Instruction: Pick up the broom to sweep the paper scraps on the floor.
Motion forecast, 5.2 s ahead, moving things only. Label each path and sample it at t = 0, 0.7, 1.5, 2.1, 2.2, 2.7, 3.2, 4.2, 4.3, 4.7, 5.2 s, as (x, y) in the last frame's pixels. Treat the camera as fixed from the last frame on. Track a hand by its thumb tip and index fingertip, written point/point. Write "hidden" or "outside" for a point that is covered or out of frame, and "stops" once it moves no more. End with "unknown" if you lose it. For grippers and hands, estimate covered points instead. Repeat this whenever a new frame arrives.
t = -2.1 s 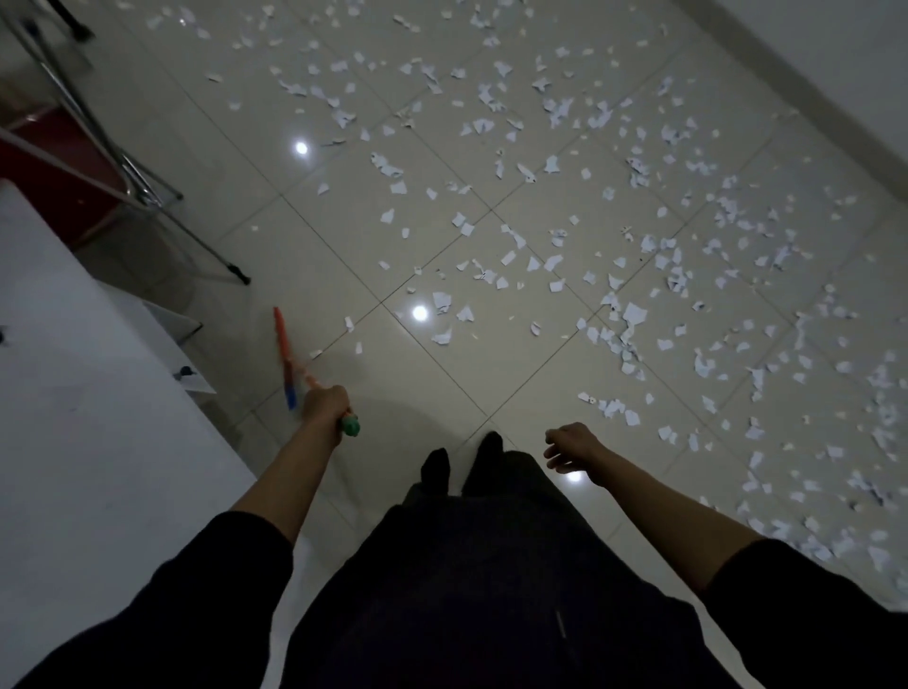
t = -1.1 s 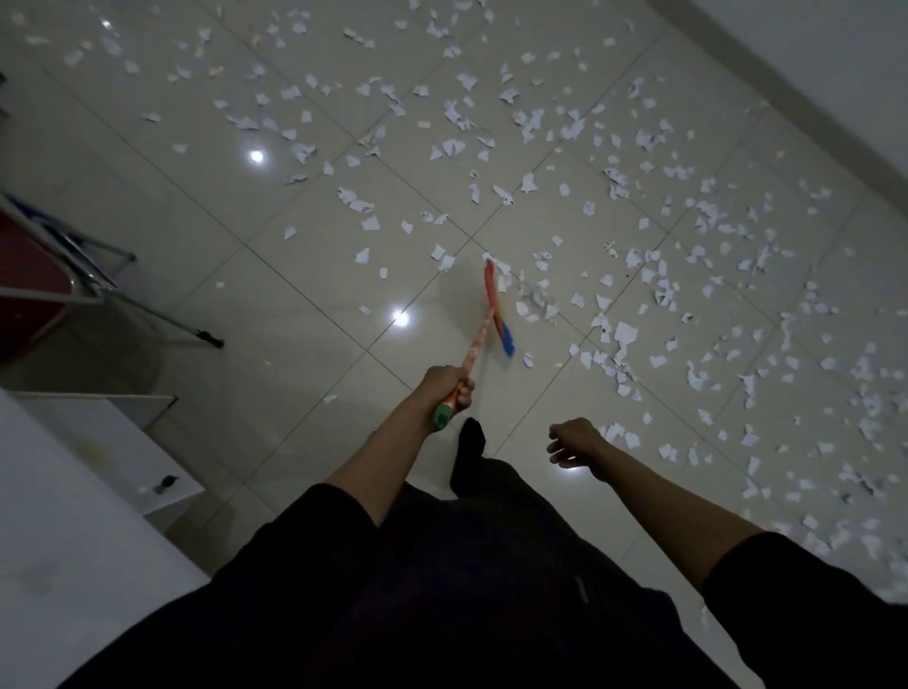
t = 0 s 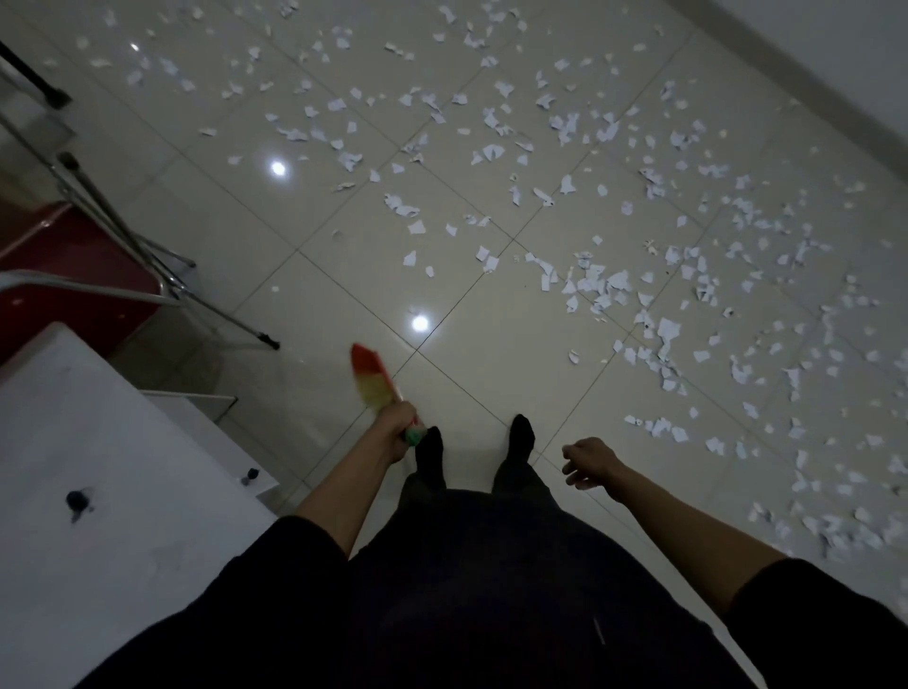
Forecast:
orange-handled broom with multicolored bristles: (383, 384) (428, 291) (266, 194) (184, 176) (184, 173) (222, 169) (383, 131) (160, 177) (179, 173) (277, 101) (267, 60)
left hand: (407, 423)/(416, 408) (435, 338)/(441, 340) (332, 238)/(338, 246) (226, 232)/(235, 231) (209, 230)/(216, 226) (201, 219)/(212, 225) (220, 190)/(228, 198) (178, 222)/(177, 217) (178, 217)/(177, 213) (184, 193)/(185, 191) (203, 166)/(205, 163)
right hand: (567, 453)/(567, 464) (501, 373)/(494, 392) (332, 234)/(321, 255) (239, 200)/(230, 198) (230, 202)/(224, 199) (296, 198)/(291, 204) (395, 183)/(398, 189) (231, 209)/(226, 215) (241, 202)/(237, 207) (313, 154)/(319, 161) (317, 114)/(319, 123)

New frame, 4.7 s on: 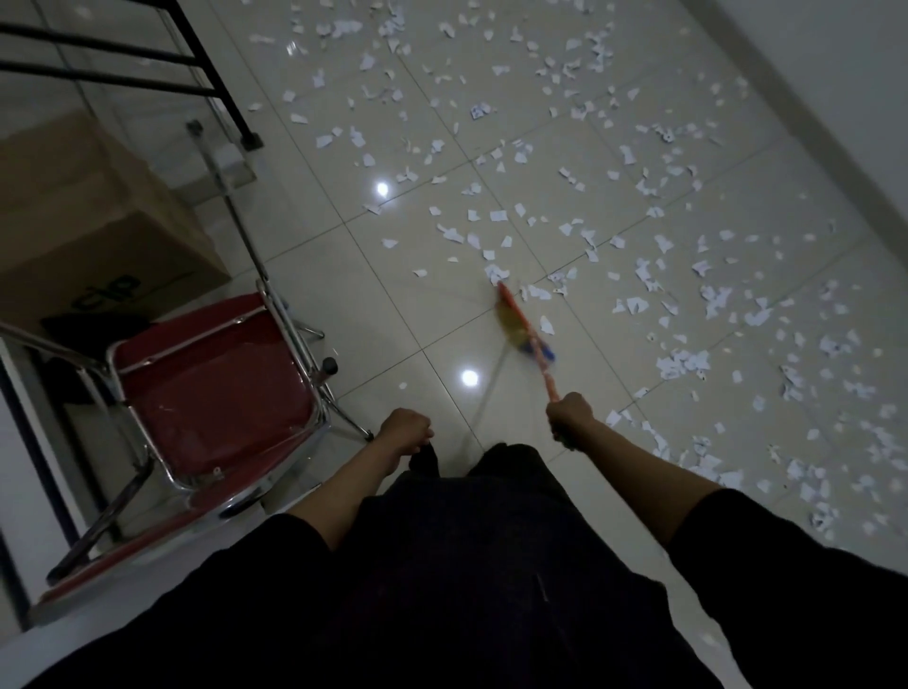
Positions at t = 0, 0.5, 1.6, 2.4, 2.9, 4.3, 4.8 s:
orange-handled broom with multicolored bristles: (533, 341) (535, 295) (480, 313) (446, 264) (524, 200) (330, 45) (318, 77)
left hand: (425, 423)/(431, 429) (446, 391)/(452, 396) (446, 417)/(455, 421) (447, 369)/(455, 373) (446, 280)/(455, 282) (388, 98)/(390, 93) (342, 114)/(348, 103)
right hand: (557, 412)/(558, 416) (573, 372)/(571, 379) (523, 381)/(523, 387) (523, 294)/(519, 299) (555, 237)/(551, 238) (386, 66)/(394, 94) (488, 76)/(491, 90)

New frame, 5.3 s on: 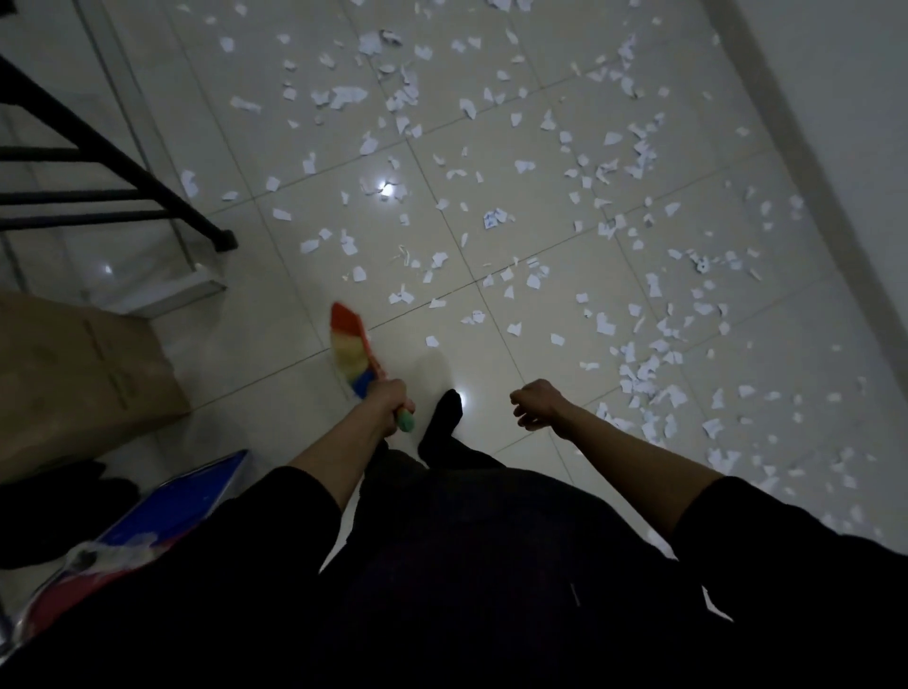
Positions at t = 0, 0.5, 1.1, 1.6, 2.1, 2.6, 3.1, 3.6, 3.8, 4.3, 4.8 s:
orange-handled broom with multicolored bristles: (365, 358) (523, 292) (306, 249) (204, 207) (366, 196) (332, 140) (238, 38) outside outside outside outside
left hand: (397, 402)/(401, 392) (498, 344)/(501, 348) (318, 311)/(321, 307) (224, 257)/(229, 251) (333, 242)/(339, 239) (314, 204)/(310, 202) (232, 118)/(234, 121) (125, 29)/(121, 39) (107, 16)/(107, 29) (109, 5)/(112, 26) outside/(225, 16)
right hand: (517, 401)/(516, 409) (567, 409)/(566, 418) (481, 358)/(483, 368) (406, 309)/(406, 321) (422, 350)/(423, 366) (380, 278)/(380, 286) (373, 157)/(376, 168) (353, 84)/(358, 98) (343, 61)/(348, 79) (277, 40)/(284, 64) (300, 42)/(302, 62)

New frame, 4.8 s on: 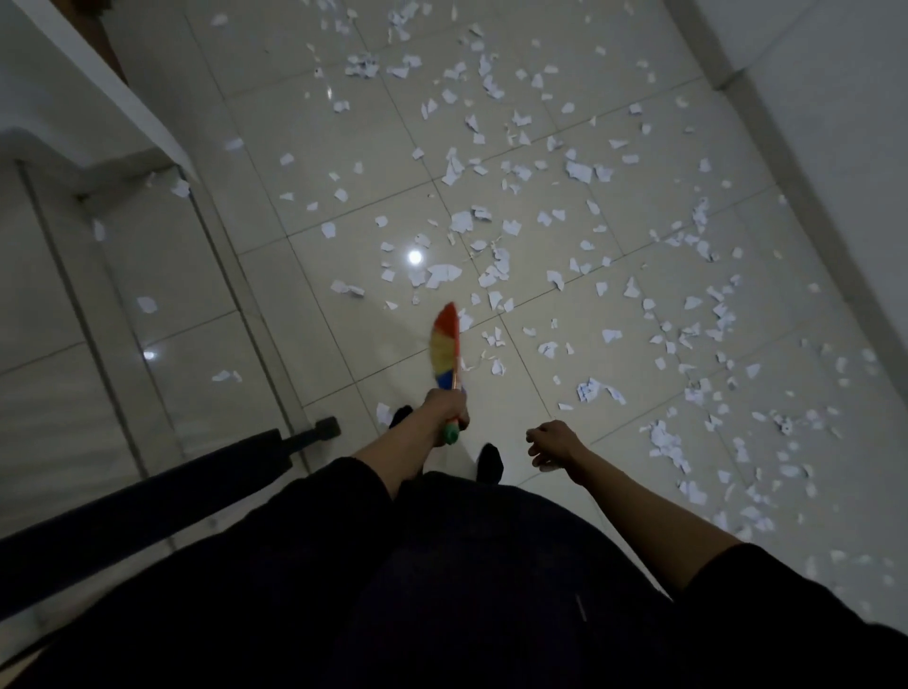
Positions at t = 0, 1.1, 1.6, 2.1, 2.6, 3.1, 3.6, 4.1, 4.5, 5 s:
orange-handled broom with multicolored bristles: (451, 355) (469, 370) (400, 442) (473, 439) (571, 379) (414, 388) (475, 344) (345, 287) (263, 283) (398, 200)
left hand: (461, 420)/(460, 412) (448, 442)/(473, 447) (432, 516)/(454, 510) (446, 516)/(467, 512) (462, 494)/(478, 495) (420, 438)/(437, 438) (359, 390)/(378, 391) (336, 374)/(357, 371) (303, 335)/(321, 329) (317, 284)/(339, 283)
right hand: (534, 440)/(531, 450) (491, 440)/(482, 449) (459, 467)/(458, 470) (534, 473)/(529, 469) (572, 430)/(569, 425) (476, 437)/(476, 435) (483, 407)/(481, 403) (397, 353)/(395, 357) (333, 313)/(328, 311) (435, 238)/(429, 239)

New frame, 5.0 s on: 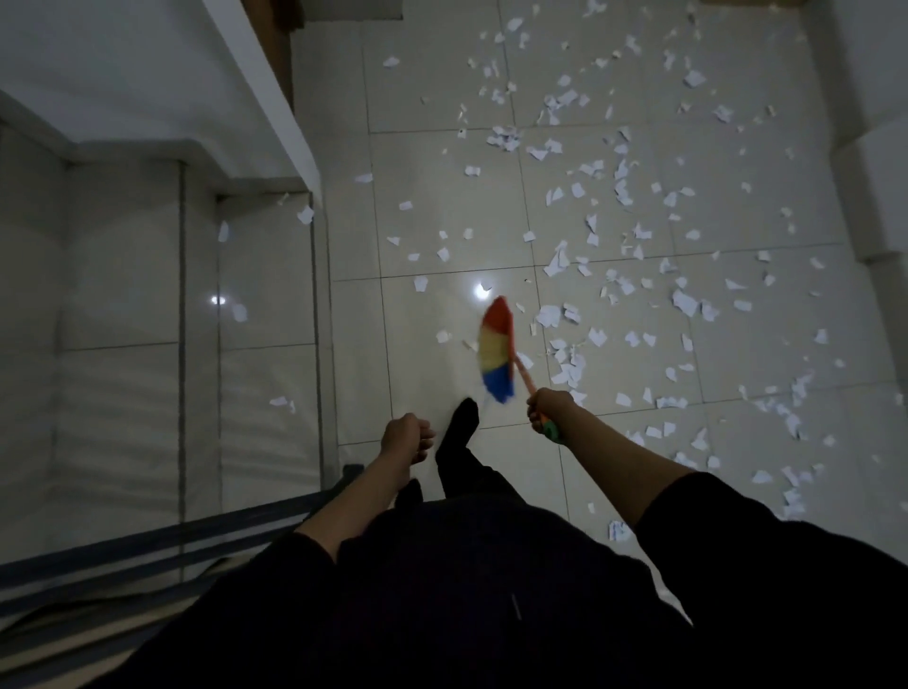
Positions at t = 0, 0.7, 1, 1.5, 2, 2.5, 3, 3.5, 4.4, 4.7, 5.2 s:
orange-handled broom with multicolored bristles: (514, 357) (517, 240) (412, 158) (354, 168) (517, 227) (520, 201) (382, 93) (321, 40) (538, 36) outside (441, 7)
left hand: (410, 425)/(431, 431) (430, 335)/(447, 340) (391, 258)/(406, 261) (338, 227)/(355, 236) (379, 215)/(392, 223) (397, 213)/(408, 224) (353, 184)/(368, 191) (315, 118)/(331, 123) (375, 31)/(381, 23) outside outside
right hand: (537, 407)/(531, 409) (516, 311)/(512, 313) (449, 235)/(447, 236) (396, 209)/(390, 209) (496, 271)/(497, 279) (494, 262)/(498, 271) (403, 170)/(404, 171) (357, 97)/(356, 97) (500, 82)/(502, 95) (462, 39)/(460, 50) (429, 50)/(432, 53)

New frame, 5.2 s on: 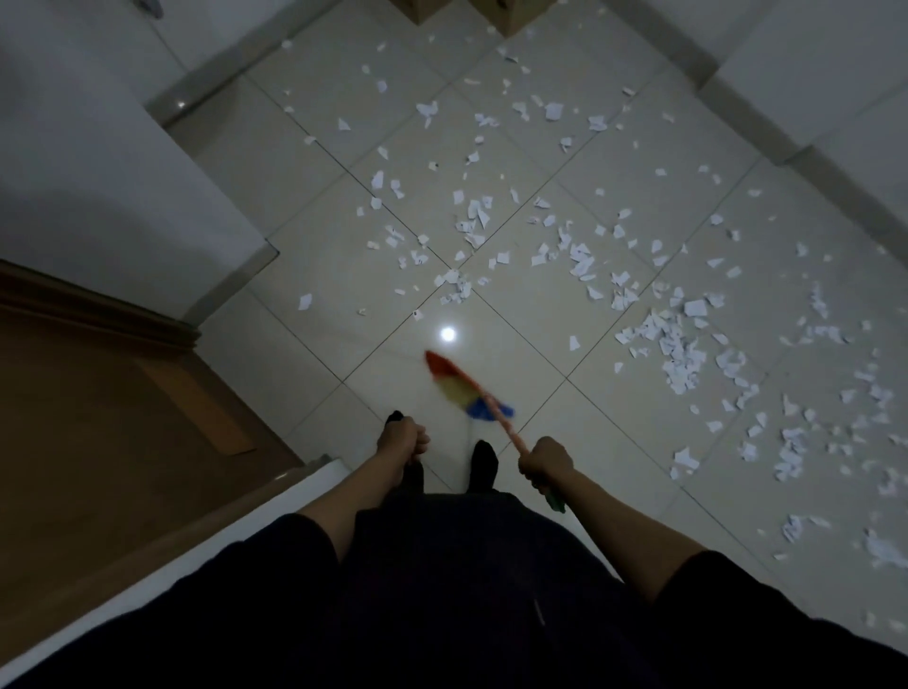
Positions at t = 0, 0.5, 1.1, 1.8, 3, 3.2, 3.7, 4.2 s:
orange-handled broom with multicolored bristles: (487, 401) (496, 321) (296, 309) (267, 267) (513, 157) (456, 130) (306, 86) (389, 99)
left hand: (410, 428)/(426, 435) (434, 387)/(439, 396) (350, 352)/(356, 355) (289, 304)/(298, 306) (480, 192)/(481, 198) (440, 181)/(444, 181) (321, 126)/(324, 136) (387, 145)/(388, 140)
right hand: (525, 466)/(532, 467) (500, 409)/(505, 421) (342, 344)/(363, 374) (464, 304)/(467, 324) (528, 281)/(520, 295) (524, 274)/(517, 288) (464, 212)/(458, 226) (448, 186)/(444, 202)

